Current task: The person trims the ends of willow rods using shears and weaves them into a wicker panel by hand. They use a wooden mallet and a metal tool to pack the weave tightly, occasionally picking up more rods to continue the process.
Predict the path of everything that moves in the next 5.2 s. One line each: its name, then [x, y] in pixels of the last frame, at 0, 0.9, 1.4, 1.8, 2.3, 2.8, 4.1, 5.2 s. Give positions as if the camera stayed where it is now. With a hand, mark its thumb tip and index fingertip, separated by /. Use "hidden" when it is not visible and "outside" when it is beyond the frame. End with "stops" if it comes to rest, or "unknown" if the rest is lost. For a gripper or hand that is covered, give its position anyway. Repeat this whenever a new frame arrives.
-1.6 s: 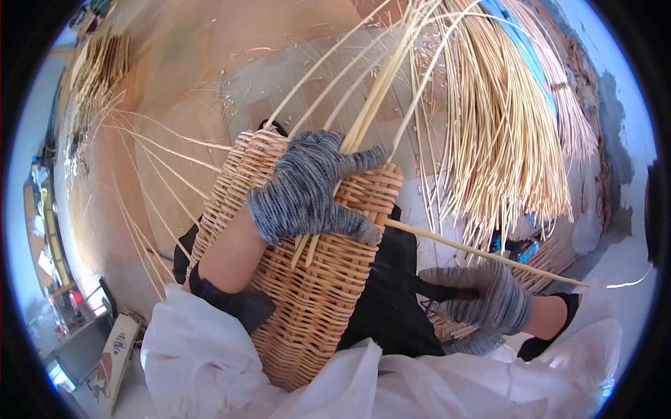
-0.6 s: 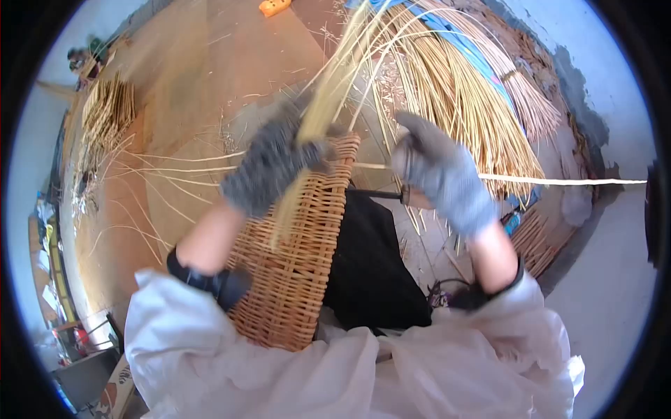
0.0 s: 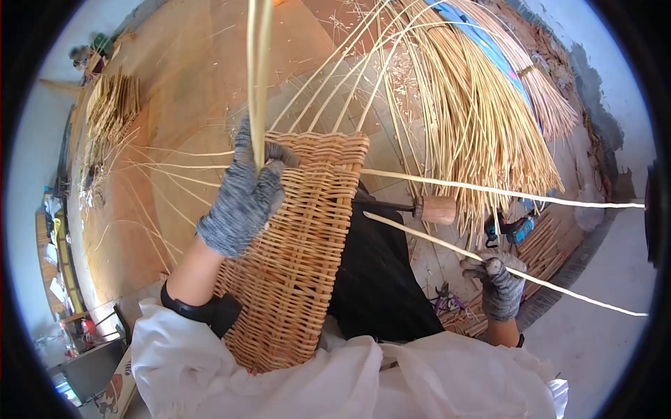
woven wicker panel: [294, 246] [290, 232] [297, 231] [300, 219] [298, 203] [291, 187] [287, 257] [279, 243]
metal awl with wooden handle: [409, 208] [385, 189] [421, 266] [399, 262] [400, 232] [380, 217] [401, 239] [372, 225]
small bunch of willow rods: [259, 89] [323, 85] [321, 91] [331, 124] [333, 123] [336, 122] [346, 103] [353, 112]
single willow rod: [498, 266] [479, 194] [500, 218] stops
single willow rod: hidden hidden hidden hidden hidden hidden [489, 291] [477, 284]
left hand: [287, 163]/[277, 124] [338, 210]/[338, 151] [336, 222]/[331, 148] [331, 265]/[334, 182] [329, 260]/[332, 180] [333, 243]/[331, 174] [311, 210]/[320, 174] [334, 246]/[341, 166]
right hand: [496, 262]/[478, 254] [402, 196]/[408, 196] [436, 294]/[420, 262] [408, 285]/[399, 252] [418, 250]/[395, 225] [404, 226]/[378, 206] [475, 291]/[458, 275] [399, 263]/[402, 257]

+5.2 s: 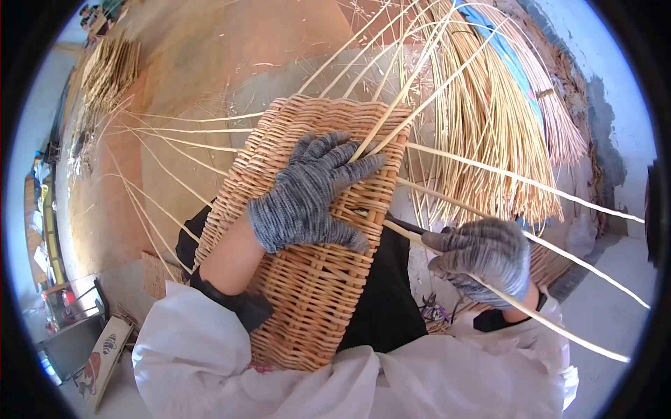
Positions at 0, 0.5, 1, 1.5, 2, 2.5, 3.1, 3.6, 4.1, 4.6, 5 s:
woven wicker panel: [302, 236] [312, 213] [322, 224] [328, 205] [311, 189] [304, 186] [287, 258] [291, 299] [298, 253] [300, 233] [300, 219]
metal awl with wooden handle: [411, 227] [442, 305] [417, 300] [404, 280] [397, 264] [399, 262] [403, 251] [427, 263] [427, 263] [426, 258] [404, 252]
small bunch of willow rods: [404, 105] [397, 96] [397, 135] [387, 136] [383, 127] [386, 111] [374, 106] [466, 205] hidden hidden hidden
single willow rod: [503, 295] [490, 245] stops
single willow rod: hidden hidden hidden hidden hidden hidden hidden hidden [501, 315] [498, 292] [493, 285]
single willow rod: hidden hidden hidden hidden hidden hidden hidden hidden [471, 115] [431, 109] [424, 102]
left hand: [362, 245]/[381, 159] [362, 211]/[371, 153] [350, 293]/[370, 202] [345, 288]/[364, 190] [342, 285]/[357, 189] [348, 274]/[358, 176] [334, 218]/[344, 171] [364, 293]/[400, 263] [344, 282]/[362, 196] [338, 280]/[348, 190] [340, 272]/[352, 186]
right hand: [435, 270]/[442, 265] [468, 332]/[448, 302] [424, 327]/[417, 290] [428, 301]/[413, 274] [426, 286]/[402, 261] [416, 277]/[390, 239] [428, 282]/[389, 255] [461, 282]/[449, 242] [485, 312]/[471, 293] [463, 293]/[474, 284] [431, 282]/[437, 273]

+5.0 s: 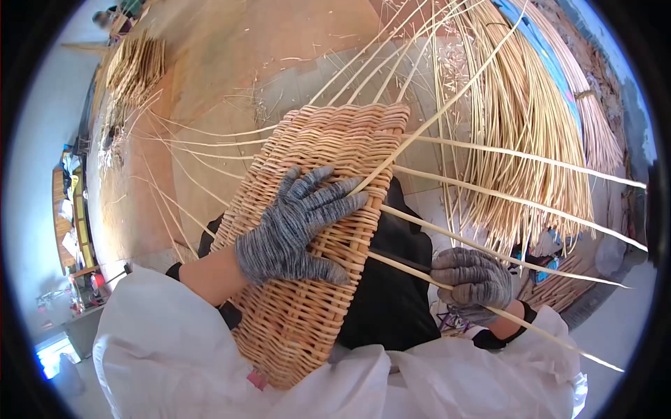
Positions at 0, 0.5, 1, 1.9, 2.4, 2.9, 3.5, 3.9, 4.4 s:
woven wicker panel: [309, 230] [306, 236] [303, 256] [320, 246] [309, 236] [306, 225] [292, 244] [288, 280] [280, 300]
metal awl with wooden handle: [414, 265] [439, 289] [426, 323] [407, 336] [412, 321] [394, 311] [397, 321] [398, 317] [414, 341]
single willow rod: [498, 311] [521, 324] stops
single willow rod: [440, 110] [439, 109] [432, 161] [422, 195] [418, 173] [410, 157] [422, 144] [445, 160] [493, 403]
left hand: [345, 283]/[362, 199] [353, 242]/[366, 196] [327, 333]/[354, 239] [338, 327]/[359, 246] [332, 326]/[355, 239] [331, 327]/[354, 238] [326, 331]/[350, 242] [334, 292]/[345, 243] [326, 340]/[341, 263]
right hand: [434, 301]/[440, 294] [437, 307]/[440, 275] [426, 366]/[425, 316] [413, 364]/[411, 329] [432, 349]/[411, 316] [431, 322]/[399, 302] [406, 341]/[383, 295] [410, 344]/[378, 317] [476, 411]/[471, 378]

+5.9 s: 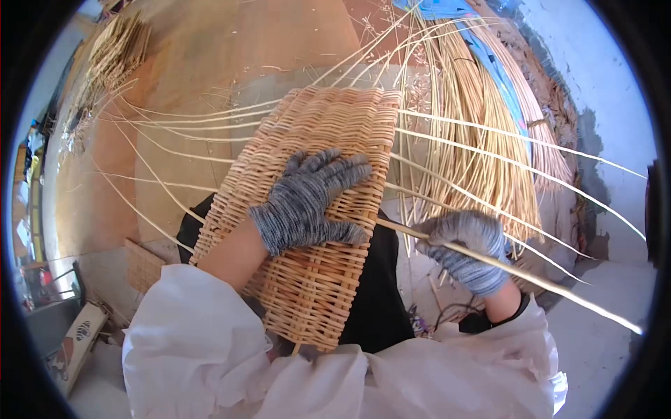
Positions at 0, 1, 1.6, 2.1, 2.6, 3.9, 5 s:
woven wicker panel: [309, 209] [338, 205] [345, 187] [328, 187] [332, 176] [337, 190] [335, 191]
metal awl with wooden handle: [414, 230] [409, 299] [455, 270] [470, 226] [429, 270] [413, 305] [423, 300]
single willow rod: [508, 269] [483, 282] [483, 282] [512, 260] [499, 273] stops
left hand: [358, 236]/[366, 170] [353, 294]/[368, 205] [349, 304]/[368, 224] [340, 290]/[353, 215] [340, 293]/[354, 228] [344, 298]/[364, 214] [343, 303]/[367, 214]
right hand: [419, 248]/[430, 240] [421, 329]/[413, 293] [445, 306]/[444, 275] [455, 257]/[459, 238] [422, 283]/[427, 275] [417, 336]/[414, 291] [424, 330]/[417, 290]

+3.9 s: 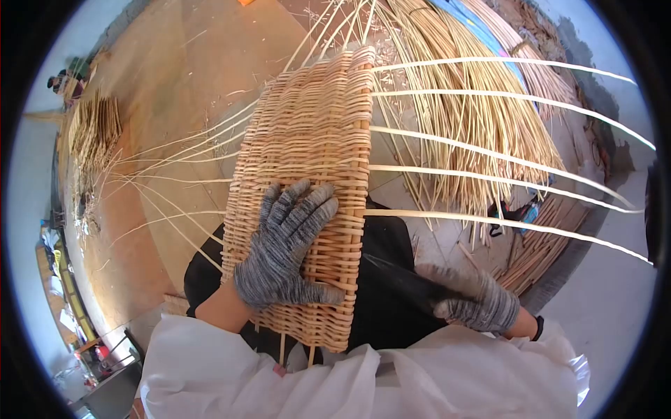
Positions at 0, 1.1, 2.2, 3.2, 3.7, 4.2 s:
woven wicker panel: [301, 194] [300, 195] [297, 184] [287, 202] [301, 188] [327, 131]
metal awl with wooden handle: [419, 286] [425, 279] [409, 245] [391, 276] [436, 261] [436, 261]
left hand: [344, 297]/[336, 207] [344, 301]/[340, 206] [348, 287]/[340, 202] [337, 293]/[334, 199] [342, 285]/[326, 202] [328, 226]/[327, 186]
right hand: [433, 317]/[421, 268] [437, 311]/[419, 269] [442, 260]/[413, 239] [420, 298]/[402, 294] [437, 268]/[424, 260] [416, 188]/[421, 177]

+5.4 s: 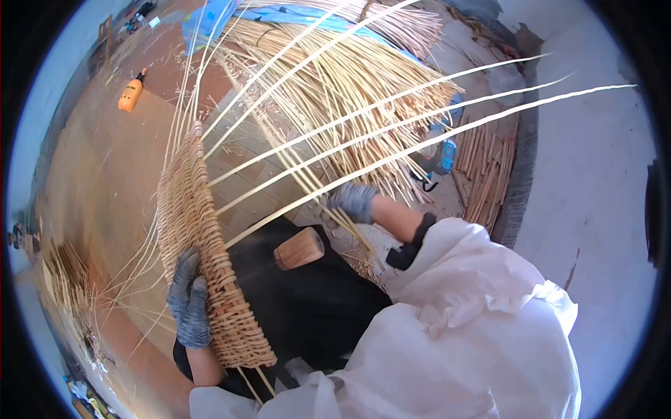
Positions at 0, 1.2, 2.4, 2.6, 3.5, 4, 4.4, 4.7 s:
woven wicker panel: [199, 246] [191, 200] [196, 222] [202, 234] [190, 292] [193, 296] [202, 252] [211, 261]
handful of long willow rods: [309, 183] [322, 125] [308, 151] [316, 185] [201, 251] [133, 297] [169, 293] [188, 312]
left hand: [201, 277]/[195, 256] [198, 270]/[194, 249] [198, 272]/[195, 252] [200, 275]/[196, 254] [199, 286]/[193, 263] [163, 315]/[170, 299] [164, 299]/[165, 289] [163, 301]/[168, 288]
right hand: [318, 202]/[311, 204] [334, 142]/[346, 128] [313, 175]/[310, 182] [325, 237]/[315, 232] unknown

